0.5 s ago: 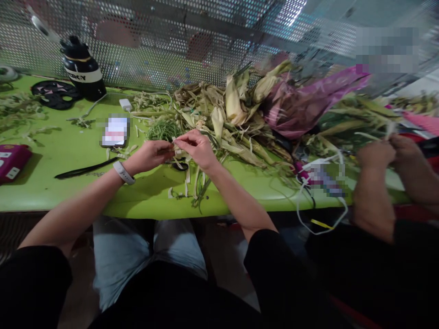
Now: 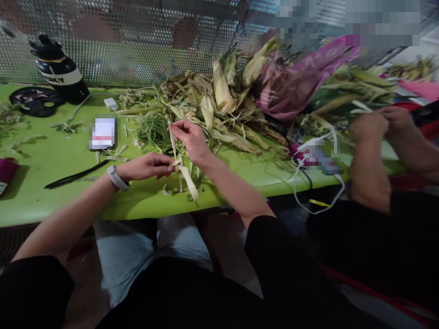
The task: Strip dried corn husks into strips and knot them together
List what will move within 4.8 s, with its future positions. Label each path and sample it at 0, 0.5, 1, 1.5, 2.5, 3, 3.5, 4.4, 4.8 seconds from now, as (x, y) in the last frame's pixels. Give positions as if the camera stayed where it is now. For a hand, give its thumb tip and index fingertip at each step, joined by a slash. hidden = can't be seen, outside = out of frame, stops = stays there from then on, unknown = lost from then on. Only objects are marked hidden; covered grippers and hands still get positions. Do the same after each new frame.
pale corn husk strips: (178, 164) (171, 149) (162, 141) (152, 133) (150, 135) (155, 145) (166, 144) (164, 150) (159, 137)
left hand: (176, 174)/(170, 180) (172, 156)/(174, 161) (164, 142)/(164, 150) (157, 136)/(161, 132) (155, 134)/(151, 137) (167, 158)/(163, 158) (169, 149)/(172, 161) (168, 152)/(169, 161) (154, 133)/(162, 138)
right hand: (167, 126)/(170, 132) (169, 121)/(167, 132) (166, 134)/(175, 144) (153, 151)/(162, 156) (162, 133)/(169, 148) (159, 142)/(157, 132) (160, 138)/(160, 140) (163, 137)/(171, 142) (166, 132)/(173, 145)

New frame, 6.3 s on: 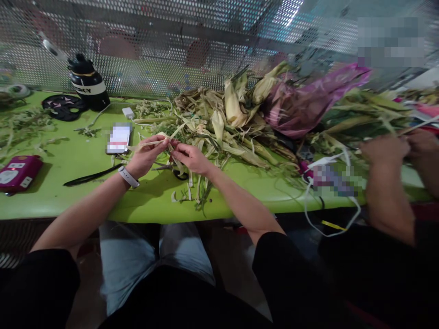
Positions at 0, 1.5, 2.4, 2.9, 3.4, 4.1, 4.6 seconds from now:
pale corn husk strips: (169, 140) (179, 152) (170, 144) stops
left hand: (169, 143)/(171, 143) (181, 154)/(175, 161) (170, 141)/(167, 144) (168, 141)/(169, 144) (175, 148)/(172, 155) (167, 141)/(169, 147) (170, 142)/(169, 149)
right hand: (170, 153)/(173, 160) (178, 140)/(179, 142) (173, 147)/(178, 160) (169, 158)/(174, 164) (180, 141)/(172, 144) (173, 145)/(178, 154) (171, 149)/(176, 157)

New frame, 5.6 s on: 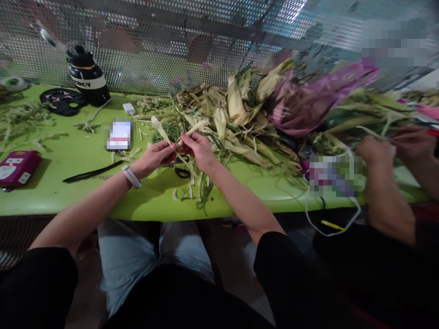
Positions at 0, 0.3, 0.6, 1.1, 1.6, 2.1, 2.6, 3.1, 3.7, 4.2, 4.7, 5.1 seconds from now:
pale corn husk strips: (176, 143) (172, 142) (172, 141) (167, 134) (164, 135) (170, 142) (172, 141) (179, 148) (181, 146) (182, 144) (174, 144) (174, 144)
left hand: (178, 145)/(174, 154) (173, 141)/(171, 145) (171, 139)/(170, 145) (169, 133)/(168, 137) (165, 129)/(166, 135) (171, 136)/(171, 140) (168, 137)/(170, 144) (183, 153)/(180, 158) (181, 154)/(181, 152) (175, 153)/(178, 151) (174, 144)/(174, 148) (176, 145)/(173, 152)
right hand: (182, 132)/(181, 142) (175, 145)/(183, 154) (175, 144)/(183, 153) (163, 151)/(168, 155) (170, 146)/(173, 153) (172, 145)/(179, 157) (187, 132)/(182, 152) (183, 132)/(184, 151) (178, 140)/(175, 140) (179, 141)/(177, 142) (177, 148)/(177, 143) (177, 149)/(175, 145)

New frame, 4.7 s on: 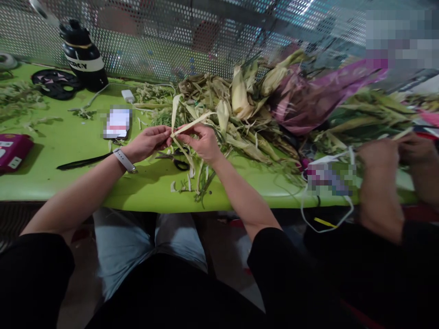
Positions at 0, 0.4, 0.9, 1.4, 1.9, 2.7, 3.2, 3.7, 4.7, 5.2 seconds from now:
pale corn husk strips: (174, 133) (174, 134) (169, 129) (172, 127) (171, 128) (167, 126) (175, 127) (170, 127) (180, 132) (167, 126)
left hand: (174, 133)/(173, 138) (175, 134)/(172, 142) (173, 136)/(170, 131) (172, 136)/(173, 127) (172, 135)/(172, 128) (171, 130)/(168, 129) (170, 128)/(168, 118) (173, 130)/(176, 127) (183, 151)/(177, 156) (168, 124)/(169, 131)
right hand: (177, 138)/(177, 133) (176, 139)/(174, 135) (172, 142)/(175, 142) (170, 142)/(176, 147) (167, 145)/(173, 151) (168, 145)/(173, 150) (179, 131)/(178, 136) (174, 137)/(175, 141) (174, 131)/(170, 136) (189, 124)/(188, 128)

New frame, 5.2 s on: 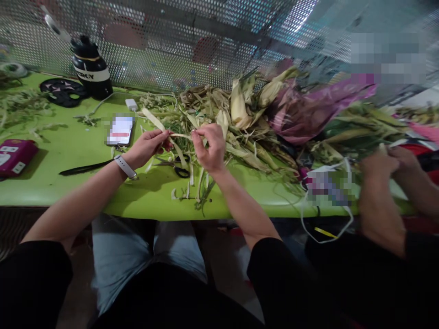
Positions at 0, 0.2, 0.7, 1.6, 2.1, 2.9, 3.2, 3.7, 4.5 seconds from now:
pale corn husk strips: (170, 134) (169, 133) (163, 128) (174, 141) (165, 136) (173, 140) (167, 137) (173, 157) (177, 138)
left hand: (171, 133)/(172, 139) (167, 131)/(171, 134) (168, 133)/(166, 134) (178, 148)/(174, 146) (168, 138)/(166, 137) (175, 146)/(173, 143) (170, 138)/(167, 137) (175, 158)/(173, 152) (176, 141)/(172, 140)
right hand: (191, 134)/(190, 137) (181, 141)/(185, 136) (165, 156)/(168, 158) (178, 140)/(181, 143) (175, 146)/(175, 146) (177, 138)/(180, 142) (177, 152)/(179, 150) (176, 149)/(176, 151) (184, 135)/(185, 141)

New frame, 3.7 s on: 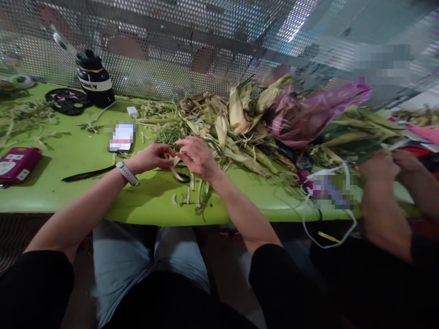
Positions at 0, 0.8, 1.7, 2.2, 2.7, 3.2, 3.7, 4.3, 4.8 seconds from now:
pale corn husk strips: (174, 163) (178, 144) (172, 150) (174, 150) (174, 150) (173, 150) (178, 156) (193, 170) (188, 160)
left hand: (176, 164)/(174, 157) (177, 148)/(172, 147) (173, 150)/(165, 145) (176, 153)/(168, 149) (175, 155)/(167, 148) (173, 154)/(168, 149) (178, 161)/(177, 163) (190, 176)/(189, 179) (185, 160)/(191, 171)
right hand: (177, 155)/(177, 157) (185, 142)/(186, 147) (181, 150)/(176, 158) (181, 152)/(182, 164) (177, 153)/(179, 164) (173, 155)/(179, 155) (175, 151)/(179, 155) (187, 137)/(189, 145) (195, 130)/(193, 138)

